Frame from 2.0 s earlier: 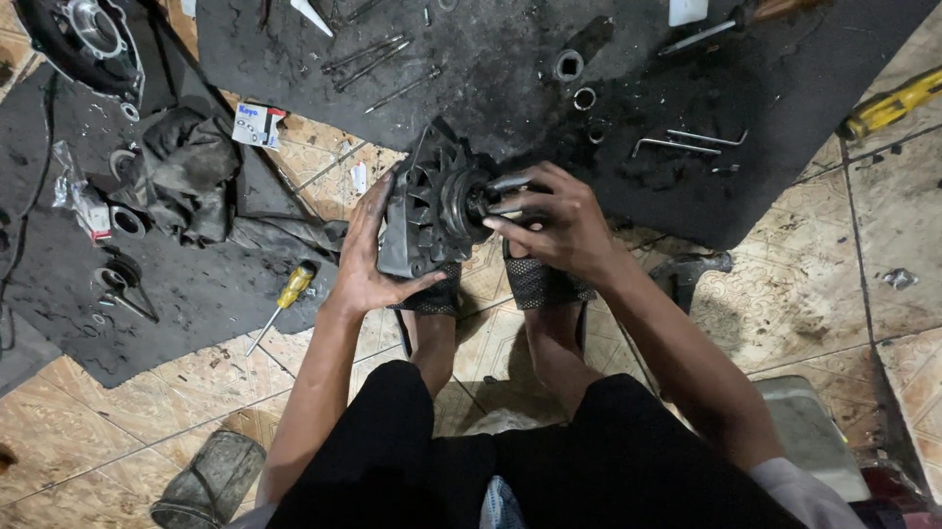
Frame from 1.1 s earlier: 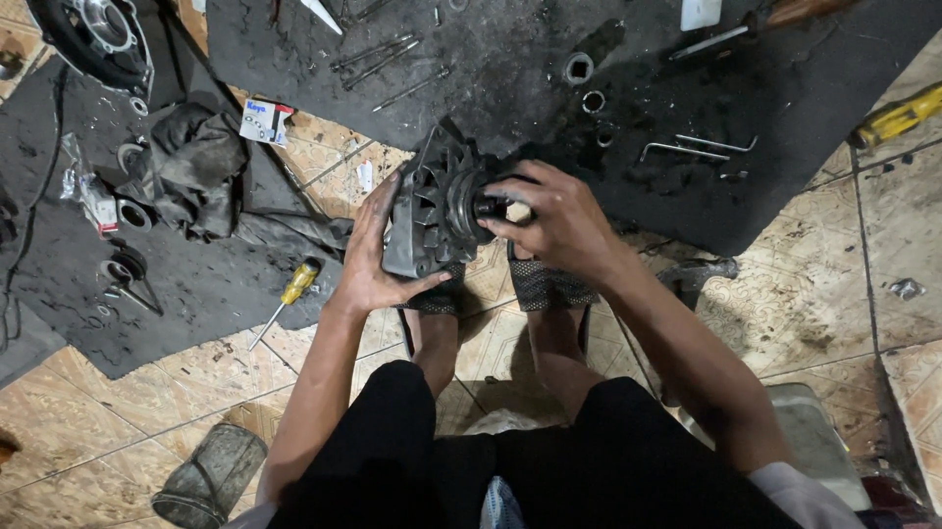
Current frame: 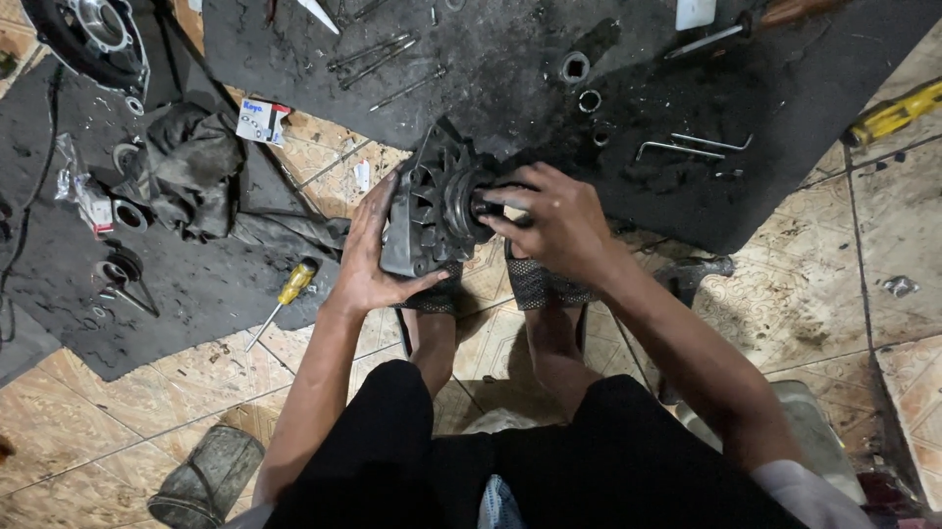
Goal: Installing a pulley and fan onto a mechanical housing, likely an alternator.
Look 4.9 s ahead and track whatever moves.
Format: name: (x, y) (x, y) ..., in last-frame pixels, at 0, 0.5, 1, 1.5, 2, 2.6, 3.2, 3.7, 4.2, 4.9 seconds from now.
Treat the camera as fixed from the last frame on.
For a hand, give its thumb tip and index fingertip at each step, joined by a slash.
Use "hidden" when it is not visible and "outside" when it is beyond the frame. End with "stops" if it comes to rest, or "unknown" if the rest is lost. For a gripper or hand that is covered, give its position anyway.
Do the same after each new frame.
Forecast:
left hand: (447, 273)/(396, 180) (447, 272)/(397, 179) (447, 279)/(394, 183) (468, 256)/(436, 169) (467, 256)/(438, 174) stops
right hand: (491, 220)/(489, 200) (489, 226)/(485, 199) (590, 155)/(604, 124) (497, 222)/(493, 200) (488, 219)/(508, 191) (497, 228)/(498, 183) (494, 245)/(487, 180) (499, 220)/(500, 194) (487, 229)/(483, 186) (512, 227)/(499, 218)

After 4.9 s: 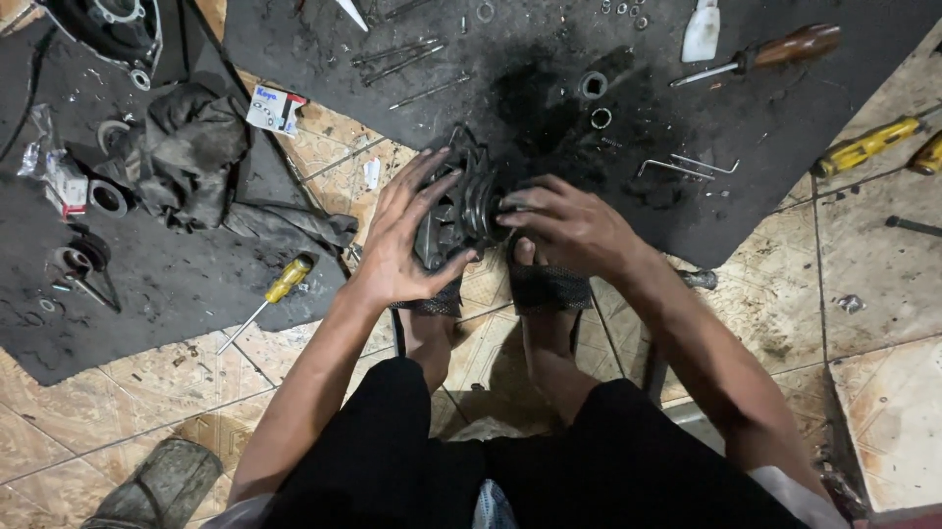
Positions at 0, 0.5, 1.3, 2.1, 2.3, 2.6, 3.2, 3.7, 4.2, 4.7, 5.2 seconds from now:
large silver socket: (592, 85) (592, 85) (592, 85) (592, 85) (592, 85) (592, 85) (592, 85) (597, 97) (523, 218) (517, 214) (516, 213)
right hand: (521, 231)/(512, 221) (520, 229)/(514, 208) (522, 227)/(508, 212) (522, 226)/(505, 212) (520, 227)/(505, 211) (517, 228)/(512, 200) (511, 242)/(541, 215) (578, 126)/(592, 74) (553, 228)/(536, 223) (548, 229)/(532, 220) (531, 225)/(532, 203)

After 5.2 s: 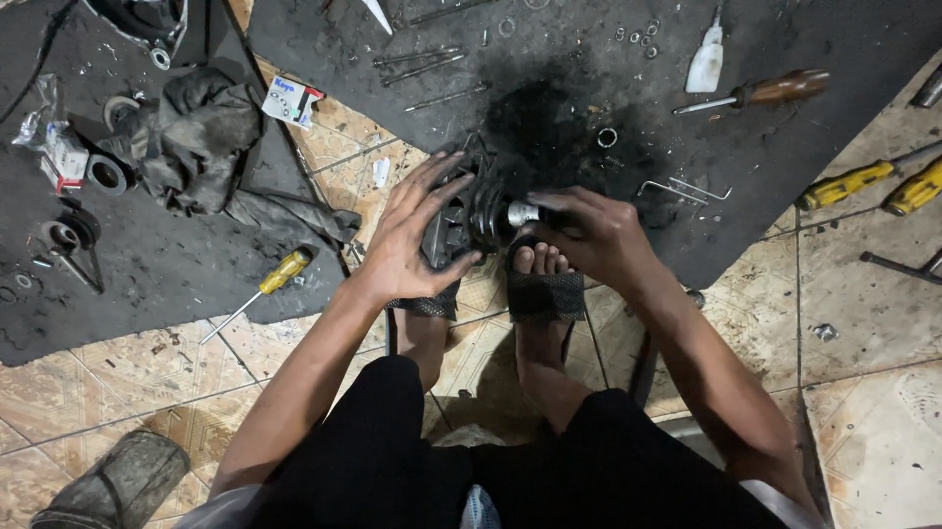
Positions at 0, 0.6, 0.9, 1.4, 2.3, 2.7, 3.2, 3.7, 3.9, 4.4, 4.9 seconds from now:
alternator with fan and pulley: (467, 206) (464, 206) (465, 210) (461, 211) (462, 211) (464, 211) (468, 197) (483, 196) (493, 193) stops
large silver socket: (523, 215) (525, 218) (527, 214) (531, 214) (532, 215) (532, 215) (623, 186) (818, 105) (871, 98) (813, 60) (806, 64)
left hand: (480, 258)/(473, 178) (480, 258)/(473, 177) (497, 253)/(502, 184) (510, 244)/(507, 204) (503, 243)/(507, 204) (505, 241)/(507, 203) (517, 239)/(510, 202) (526, 244)/(525, 201) (532, 246)/(534, 206) (535, 240)/(538, 211) (536, 237)/(538, 204)
right hand: (535, 227)/(538, 206) (534, 234)/(535, 215) (531, 233)/(541, 205) (535, 228)/(545, 207) (544, 239)/(543, 208) (538, 233)/(540, 209) (655, 177)/(614, 187) (894, 182)/(850, 153) outside/(938, 157) outside/(849, 113) outside/(881, 171)

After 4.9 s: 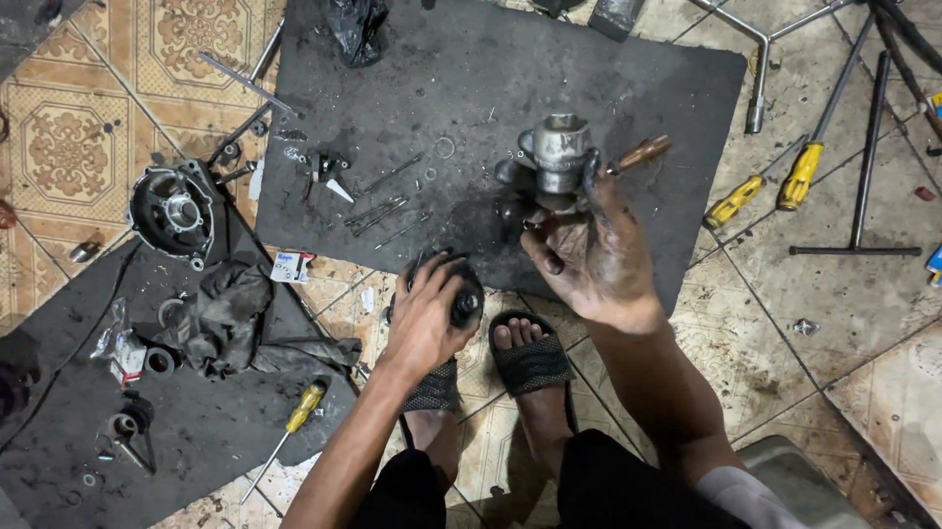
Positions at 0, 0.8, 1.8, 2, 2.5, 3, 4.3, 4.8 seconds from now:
alternator with fan and pulley: (439, 292) (429, 289) (393, 316) (407, 313) (424, 306) (416, 308) (434, 308) (434, 303)
large silver socket: (559, 156) (535, 181) (544, 188) stops
left hand: (477, 317)/(469, 291) (472, 320)/(463, 294) (413, 293)/(391, 264) (418, 291)/(400, 263) (424, 290)/(409, 265) (423, 293)/(398, 266) (426, 294)/(406, 271) (433, 292)/(409, 268)
right hand: (601, 150)/(539, 181) (508, 193)/(525, 168) (466, 300)/(480, 287) (461, 299)/(476, 290) (467, 306)/(479, 286) (452, 316)/(466, 294) (463, 310)/(473, 289) (468, 301)/(493, 289)

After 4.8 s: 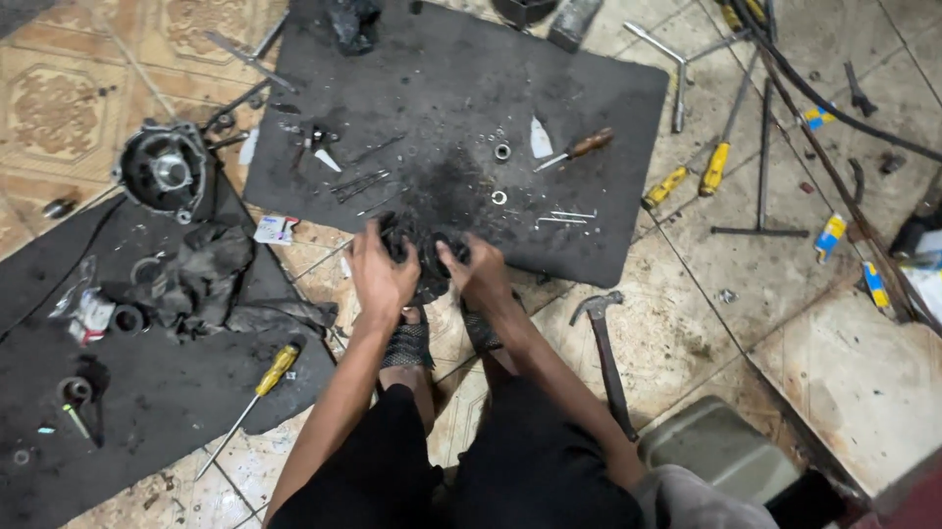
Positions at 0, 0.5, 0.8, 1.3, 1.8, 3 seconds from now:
alternator with fan and pulley: (409, 256) (402, 282) (417, 297) (424, 308) (417, 341) (449, 296)
left hand: (408, 248)/(386, 226) (399, 257)/(372, 241) (372, 273)/(350, 264) outside outside (474, 287)/(445, 263)
right hand: (440, 249)/(460, 244) (429, 266)/(443, 259) (473, 267)/(488, 268) (405, 346)/(412, 336) (382, 398)/(385, 385) (470, 295)/(475, 287)

